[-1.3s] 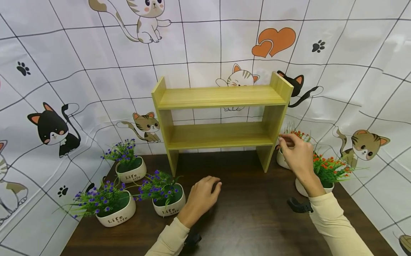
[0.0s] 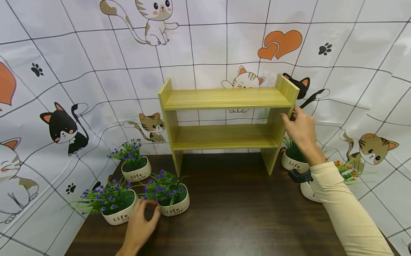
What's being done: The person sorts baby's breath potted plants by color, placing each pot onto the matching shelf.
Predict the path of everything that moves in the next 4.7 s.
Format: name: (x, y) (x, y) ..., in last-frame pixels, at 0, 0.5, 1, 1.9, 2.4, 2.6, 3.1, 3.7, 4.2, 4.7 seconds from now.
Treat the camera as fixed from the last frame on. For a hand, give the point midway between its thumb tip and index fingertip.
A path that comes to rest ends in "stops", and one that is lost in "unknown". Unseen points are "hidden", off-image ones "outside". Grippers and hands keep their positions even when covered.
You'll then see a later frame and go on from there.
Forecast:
purple flowers in white pot: (172, 197) (172, 197) (172, 197) (173, 197) (182, 188) (188, 184) (202, 171) (217, 155) (235, 150) (246, 142)
left hand: (157, 203) (163, 198) (165, 198) (166, 199) (175, 191) (181, 185) (196, 172) (210, 158) (227, 153) (238, 144)

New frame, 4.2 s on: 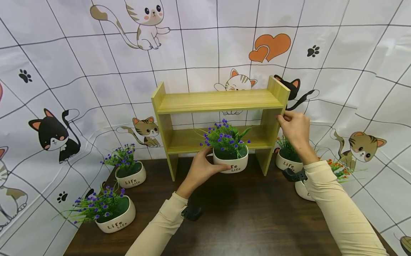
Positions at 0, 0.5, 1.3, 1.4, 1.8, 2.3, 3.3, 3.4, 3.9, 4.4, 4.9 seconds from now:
purple flowers in white pot: (229, 151) (240, 143) (248, 135) (249, 134) (251, 133) (250, 130) (255, 128) stops
left hand: (222, 155) (233, 146) (240, 137) (242, 137) (243, 136) (242, 129) (246, 127) (246, 127) (241, 129) (231, 133) (208, 137)

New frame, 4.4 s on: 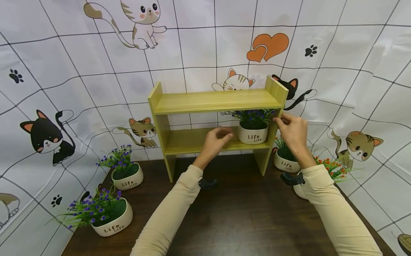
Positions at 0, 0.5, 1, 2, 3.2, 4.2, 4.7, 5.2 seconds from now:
purple flowers in white pot: (110, 215) (110, 215) (110, 215) (110, 215) (110, 215) (117, 211) (120, 209) (124, 207)
left hand: (229, 133) (206, 137) (182, 147) (110, 163) (68, 199) unknown

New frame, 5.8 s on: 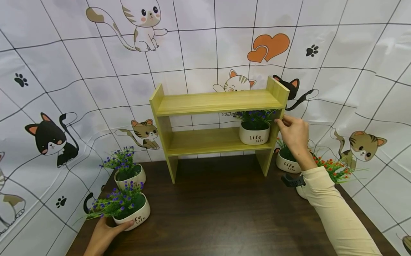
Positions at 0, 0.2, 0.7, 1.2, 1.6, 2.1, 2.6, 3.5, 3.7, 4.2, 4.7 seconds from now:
purple flowers in white pot: (128, 208) (132, 206) (136, 199) (144, 191) (154, 184) (164, 175) (179, 164) (198, 148) (204, 145) (213, 140) (219, 136)
left hand: (122, 209) (124, 207) (127, 201) (139, 193) (149, 187) (152, 177) (170, 166) (189, 150) (194, 147) (204, 142) (209, 138)

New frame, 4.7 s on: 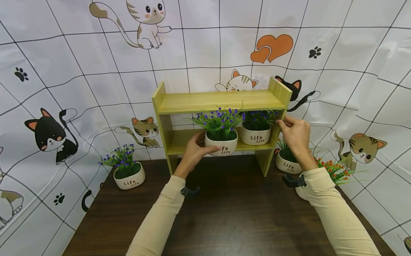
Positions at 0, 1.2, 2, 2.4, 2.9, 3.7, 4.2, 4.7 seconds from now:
left hand: (210, 138) (213, 131) (215, 130) (213, 130) (207, 129) (190, 132) (180, 136) (166, 142)

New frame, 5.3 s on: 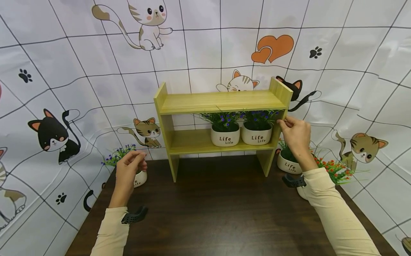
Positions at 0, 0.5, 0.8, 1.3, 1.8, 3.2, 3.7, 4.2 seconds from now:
left hand: (144, 154) (123, 167) (115, 173) (114, 173) (118, 172) (126, 175) stops

